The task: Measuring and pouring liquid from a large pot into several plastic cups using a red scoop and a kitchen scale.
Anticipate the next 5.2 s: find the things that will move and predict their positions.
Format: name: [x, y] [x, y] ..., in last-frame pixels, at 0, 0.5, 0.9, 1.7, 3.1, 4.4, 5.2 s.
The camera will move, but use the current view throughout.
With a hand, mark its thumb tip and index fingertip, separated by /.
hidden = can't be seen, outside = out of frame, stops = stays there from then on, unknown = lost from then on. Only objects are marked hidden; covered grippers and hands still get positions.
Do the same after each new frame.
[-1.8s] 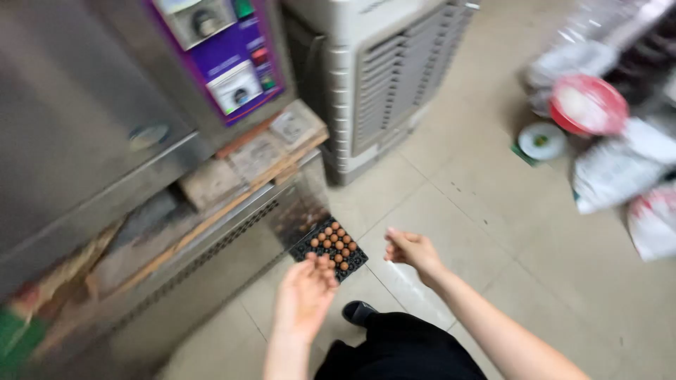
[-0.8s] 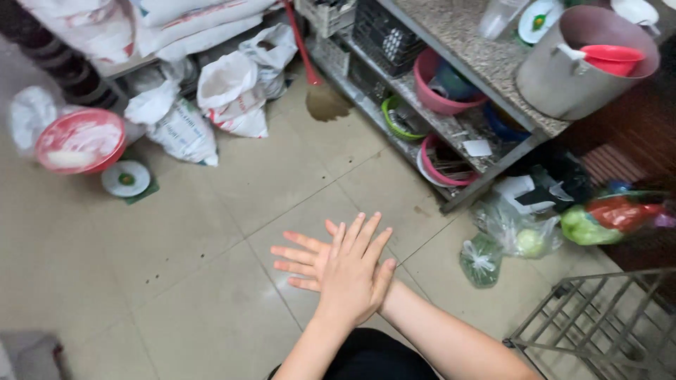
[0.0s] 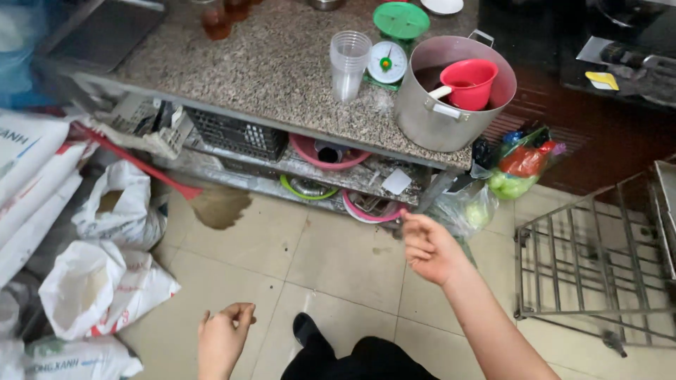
red scoop with white handle: [468, 83] [468, 83] [485, 135] [535, 157] [594, 110] [624, 48] [645, 50]
clear plastic cup: [350, 58] [350, 58] [350, 58] [408, 100] [507, 26] [515, 35] [532, 24]
left hand: [251, 312]/[252, 311] [281, 222]/[284, 212] [307, 181]/[308, 180] [391, 112]/[389, 106] [500, 50]/[489, 61] [526, 69]/[516, 84] [493, 75]/[497, 86]
right hand: [414, 216]/[406, 212] [442, 175]/[443, 169] [443, 178]/[470, 180] [531, 203]/[523, 210] [577, 200]/[562, 199] [582, 133]/[580, 136] [598, 129]/[621, 125]

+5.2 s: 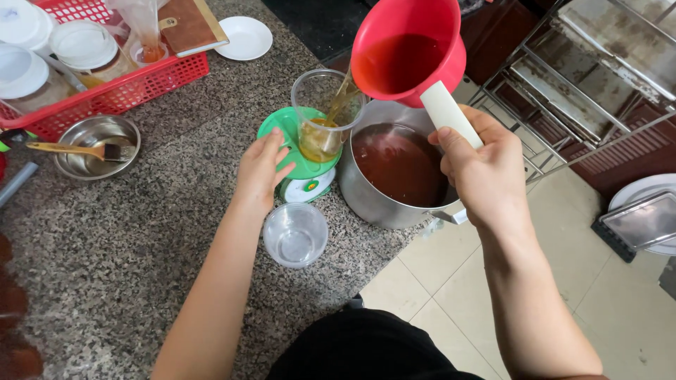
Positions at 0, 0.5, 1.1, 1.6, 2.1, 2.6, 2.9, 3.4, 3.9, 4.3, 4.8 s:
red scoop with white handle: [409, 51] [417, 53] [420, 57] [418, 58] [420, 59] [423, 59] [419, 57] [419, 58] [414, 61] [409, 61] [415, 80]
left hand: [275, 133]/[280, 135] [276, 142]/[278, 141] [276, 140]/[277, 138] [275, 141]/[277, 137] [274, 139]/[278, 135] [278, 139]/[279, 136] [277, 141]/[278, 136] [278, 142]/[280, 138] [276, 144]/[279, 141] [274, 147]/[275, 143] [267, 152]/[270, 149]
right hand: [442, 128]/[441, 110] [448, 124]/[449, 102] [448, 120]/[450, 97] [447, 116]/[450, 91] [446, 116]/[452, 89] [449, 115]/[456, 89] [446, 114]/[455, 86] [446, 115]/[456, 86] [442, 117]/[452, 89] [440, 115]/[449, 89] [477, 125]/[462, 129]

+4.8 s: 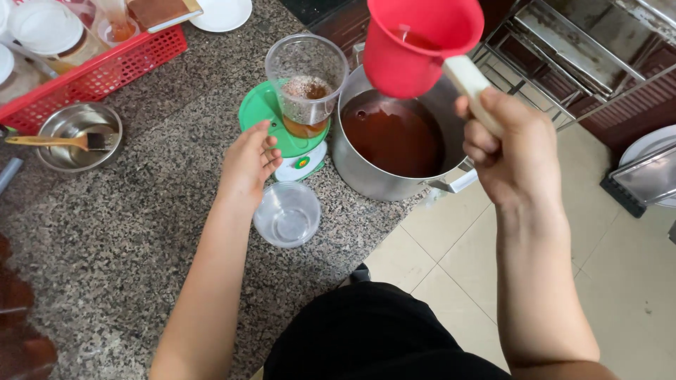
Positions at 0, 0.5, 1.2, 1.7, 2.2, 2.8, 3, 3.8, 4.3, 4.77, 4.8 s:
red scoop with white handle: [421, 42] [405, 132] [389, 157] [398, 167] [411, 165] [402, 163] [390, 170] [410, 183] [418, 179] [412, 175] [414, 174]
clear plastic cup: [306, 84] [297, 92] [232, 169] outside outside outside outside stops
clear plastic cup: [286, 214] [286, 214] [286, 214] [286, 214] [286, 214] [286, 214] [286, 214] [324, 293] [329, 306] [338, 299] [340, 298]
left hand: [265, 129]/[268, 125] [279, 94]/[277, 87] [214, 183]/[175, 163] outside outside outside outside [289, 264]/[284, 260] [292, 264]/[284, 253] [292, 257]/[286, 254] [292, 257]/[285, 255]
right hand: [491, 93]/[474, 97] [422, 166]/[414, 171] [389, 170]/[385, 170] [396, 164]/[387, 171] [399, 167]/[393, 171] [405, 174]/[403, 173] [405, 183]/[397, 178] [454, 199]/[444, 201] [429, 214]/[424, 208] [458, 197]/[447, 196] [463, 198]/[451, 196]

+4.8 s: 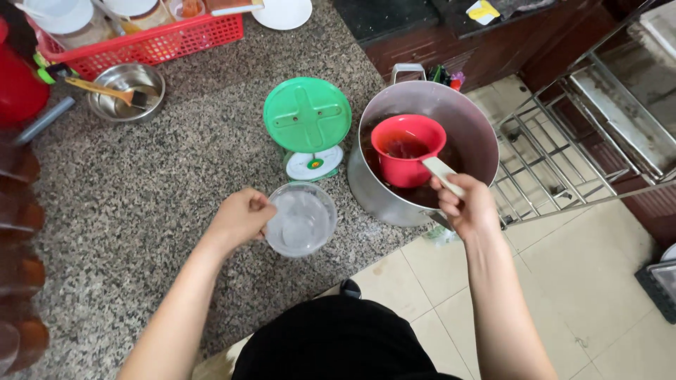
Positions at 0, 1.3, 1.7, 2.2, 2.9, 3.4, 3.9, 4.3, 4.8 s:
red scoop with white handle: [408, 149] [458, 53] [451, 51] [464, 42] [468, 46] [469, 53] [463, 55] [460, 56] [451, 57]
clear plastic cup: [300, 220] [349, 101] [359, 105] [362, 98] [377, 96] stops
left hand: [270, 209]/[264, 207] [326, 91]/[321, 109] [338, 96]/[334, 115] [328, 99]/[328, 110] [316, 120]/[318, 127] [319, 125]/[320, 127] [313, 129]/[312, 128] [312, 130]/[312, 131] [310, 133]/[308, 132]
right hand: [452, 179]/[441, 177] [488, 147]/[478, 110] [463, 150]/[462, 107] [468, 140]/[472, 95] [467, 141]/[473, 96] [469, 136]/[477, 90] [461, 132]/[473, 87] [456, 133]/[472, 85] [451, 136]/[462, 87]

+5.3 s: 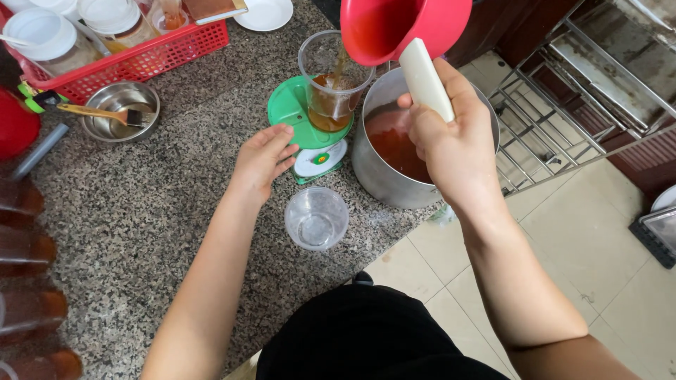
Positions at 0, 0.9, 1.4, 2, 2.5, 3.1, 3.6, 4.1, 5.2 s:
red scoop with white handle: [406, 27] [406, 95] [375, 154] [416, 154] [416, 155] [373, 154] [309, 162] [347, 148] [361, 90]
clear plastic cup: [335, 79] [297, 97] [221, 166] outside outside outside stops
clear plastic cup: [316, 218] [316, 218] [316, 218] [316, 218] [316, 218] [316, 218] [205, 254] [247, 236] [206, 103]
left hand: [289, 130]/[287, 128] [284, 93]/[263, 90] [215, 158]/[186, 132] outside outside outside [196, 236]/[184, 225] [230, 215]/[232, 213] [177, 110]/[192, 115]
right hand: [417, 109]/[424, 55] [450, 134]/[427, 125] [407, 154]/[397, 154] [414, 96]/[414, 100] [410, 105]/[408, 107] [394, 106]/[379, 112] [338, 155]/[326, 156] [358, 164]/[372, 170] [410, 161]/[403, 138]

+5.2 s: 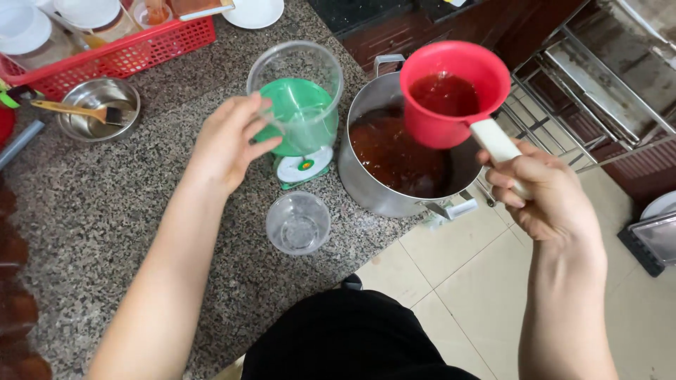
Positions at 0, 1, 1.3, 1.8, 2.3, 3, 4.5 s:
red scoop with white handle: [452, 94] [462, 99] [455, 103] [451, 100] [469, 55] [432, 42] [452, 37]
clear plastic cup: [297, 97] [310, 83] [310, 83] [310, 83] [317, 92] [343, 92] [343, 92]
green kitchen scale: [298, 135] [294, 125] [292, 131] [295, 133] [313, 136] stops
left hand: [257, 102]/[264, 108] [260, 129]/[260, 105] [258, 138]/[258, 111] [258, 136]/[254, 117] [269, 79]/[274, 78] [293, 92]/[301, 93] [187, 192]/[196, 197]
right hand: [504, 171]/[492, 147] [506, 173]/[495, 152] [502, 174]/[484, 150] [499, 174]/[483, 157] [495, 164]/[489, 120] [462, 148]/[458, 90] [485, 124]/[488, 58]

